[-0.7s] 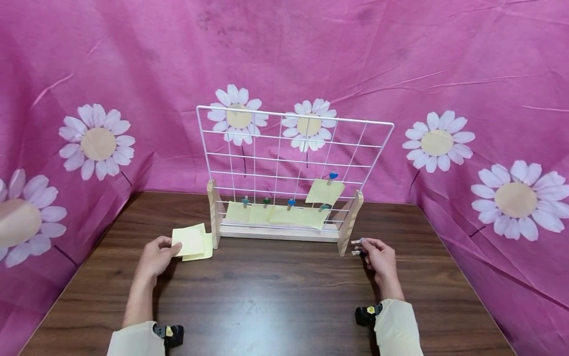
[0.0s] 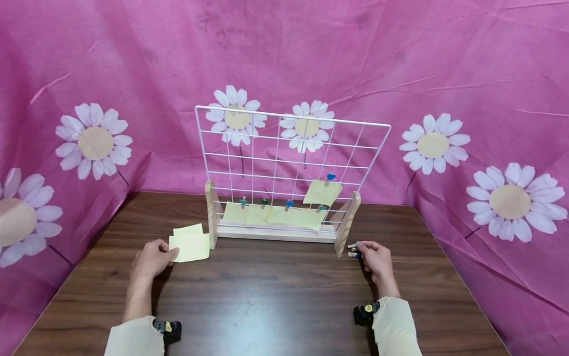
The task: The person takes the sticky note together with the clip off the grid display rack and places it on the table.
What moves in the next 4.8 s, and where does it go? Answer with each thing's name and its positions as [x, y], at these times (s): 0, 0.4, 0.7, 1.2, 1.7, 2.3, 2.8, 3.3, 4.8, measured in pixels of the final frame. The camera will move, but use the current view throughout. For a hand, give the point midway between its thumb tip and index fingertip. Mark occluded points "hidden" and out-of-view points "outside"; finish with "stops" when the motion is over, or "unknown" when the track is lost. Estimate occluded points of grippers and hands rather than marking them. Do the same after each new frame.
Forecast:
left hand: [174, 254] [174, 250] [173, 248] [181, 242] [210, 243] [230, 239] [247, 236] [273, 224] [313, 200]
right hand: [366, 246] [366, 246] [366, 245] [368, 241] [370, 231] [373, 222] [371, 217] [362, 208] [337, 175]

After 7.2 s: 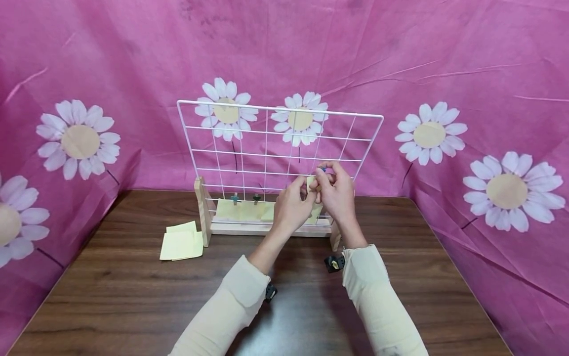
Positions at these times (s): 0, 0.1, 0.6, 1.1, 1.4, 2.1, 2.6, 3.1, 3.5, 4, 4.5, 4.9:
yellow sticky note: [311, 188] [311, 188] [309, 195] [302, 199] [292, 201] [266, 209] [248, 215] [232, 226] [224, 232] [218, 242] [218, 248] [217, 253]
wooden clip with blue heart: [323, 171] [322, 171] [322, 175] hidden hidden hidden hidden hidden hidden [347, 238] stops
left hand: [318, 192] [317, 192] [315, 194] [301, 199] [290, 199] [265, 205] [247, 211] [228, 221] [222, 229] [216, 240] [217, 242] [217, 250]
right hand: [323, 168] [323, 168] [327, 167] [327, 174] [331, 179] [344, 190] [350, 200] [357, 211] [360, 220] [363, 227] [361, 234] [359, 238]

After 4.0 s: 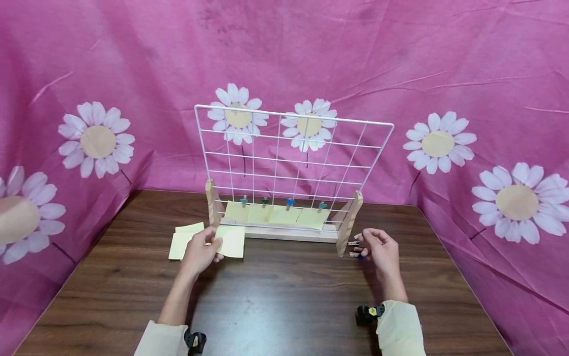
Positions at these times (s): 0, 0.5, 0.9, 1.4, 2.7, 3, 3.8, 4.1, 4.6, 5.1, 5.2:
yellow sticky note: [231, 241] [230, 248] [231, 252] [229, 253] [237, 254] stops
left hand: [224, 241] [225, 243] [225, 251] [224, 254] [236, 246] [248, 245] [276, 243] [282, 239] [296, 226] [307, 217] [308, 217]
right hand: [370, 233] [368, 240] [366, 244] [368, 245] [373, 231] [369, 230] [349, 228] [341, 225] [334, 210] [330, 204] [330, 204]

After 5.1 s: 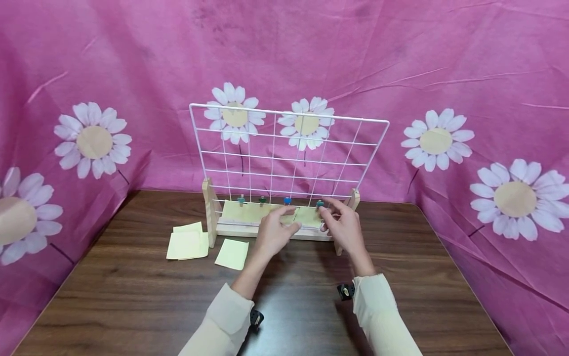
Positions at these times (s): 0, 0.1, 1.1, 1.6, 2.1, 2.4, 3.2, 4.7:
yellow sticky note: [309, 218] [309, 218] [310, 218] [312, 219] [312, 222] [310, 224] [304, 227] [270, 224]
wooden clip with teal top: [319, 205] [319, 205] [318, 205] [317, 205] [317, 204] [317, 204] [321, 205] [336, 213]
left hand: [304, 216] [305, 216] [311, 216] [313, 219] [312, 219] [308, 218] [299, 219] [260, 218]
right hand: [327, 203] [327, 203] [325, 200] [324, 201] [325, 201] [325, 200] [329, 201] [346, 212]

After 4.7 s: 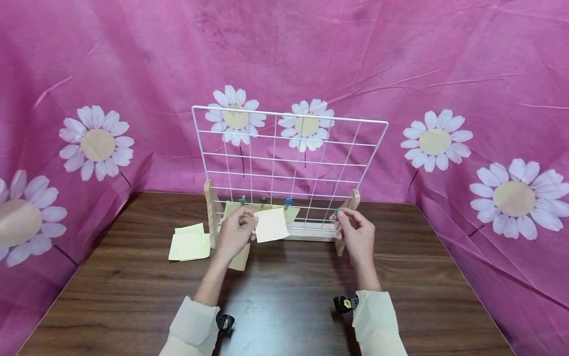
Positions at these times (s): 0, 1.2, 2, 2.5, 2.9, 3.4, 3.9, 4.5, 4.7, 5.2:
yellow sticky note: [271, 224] [250, 236] [249, 245] [247, 248] [245, 248] [252, 249] stops
wooden clip with teal top: [336, 214] [358, 230] [356, 239] [353, 241] [351, 242] [350, 242] hidden hidden hidden [350, 240]
left hand: [261, 218] [240, 232] [239, 240] [238, 243] [235, 244] [241, 235] [249, 226] [260, 223] [264, 222] [271, 219]
right hand: [346, 212] [370, 230] [368, 241] [366, 244] [367, 245] [363, 245] [348, 240] [330, 231] [322, 227] [312, 221]

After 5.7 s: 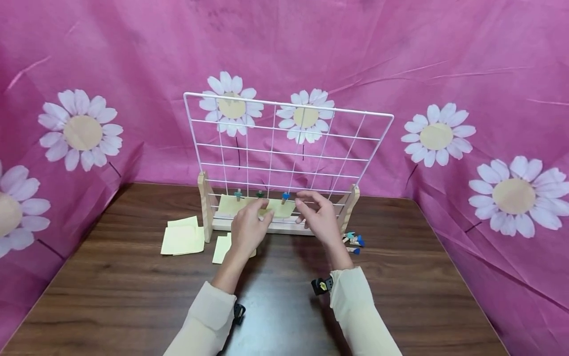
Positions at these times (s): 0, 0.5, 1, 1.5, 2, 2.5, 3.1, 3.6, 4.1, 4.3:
yellow sticky note: [281, 209] [279, 209] [275, 209] [272, 211] [273, 212] [273, 214] [273, 219] [270, 220] [265, 221] [262, 222]
wooden clip with blue top: [285, 198] [285, 198] [282, 197] [279, 196] [280, 197] [282, 199] [288, 203] [299, 207] [314, 210] [323, 216]
left hand: [276, 208] [274, 207] [272, 208] [269, 209] [270, 207] [269, 207] [264, 212] [259, 212] [254, 215] [251, 217]
right hand: [303, 199] [294, 199] [287, 197] [282, 199] [283, 195] [284, 196] [296, 198] [312, 204] [327, 208] [335, 215]

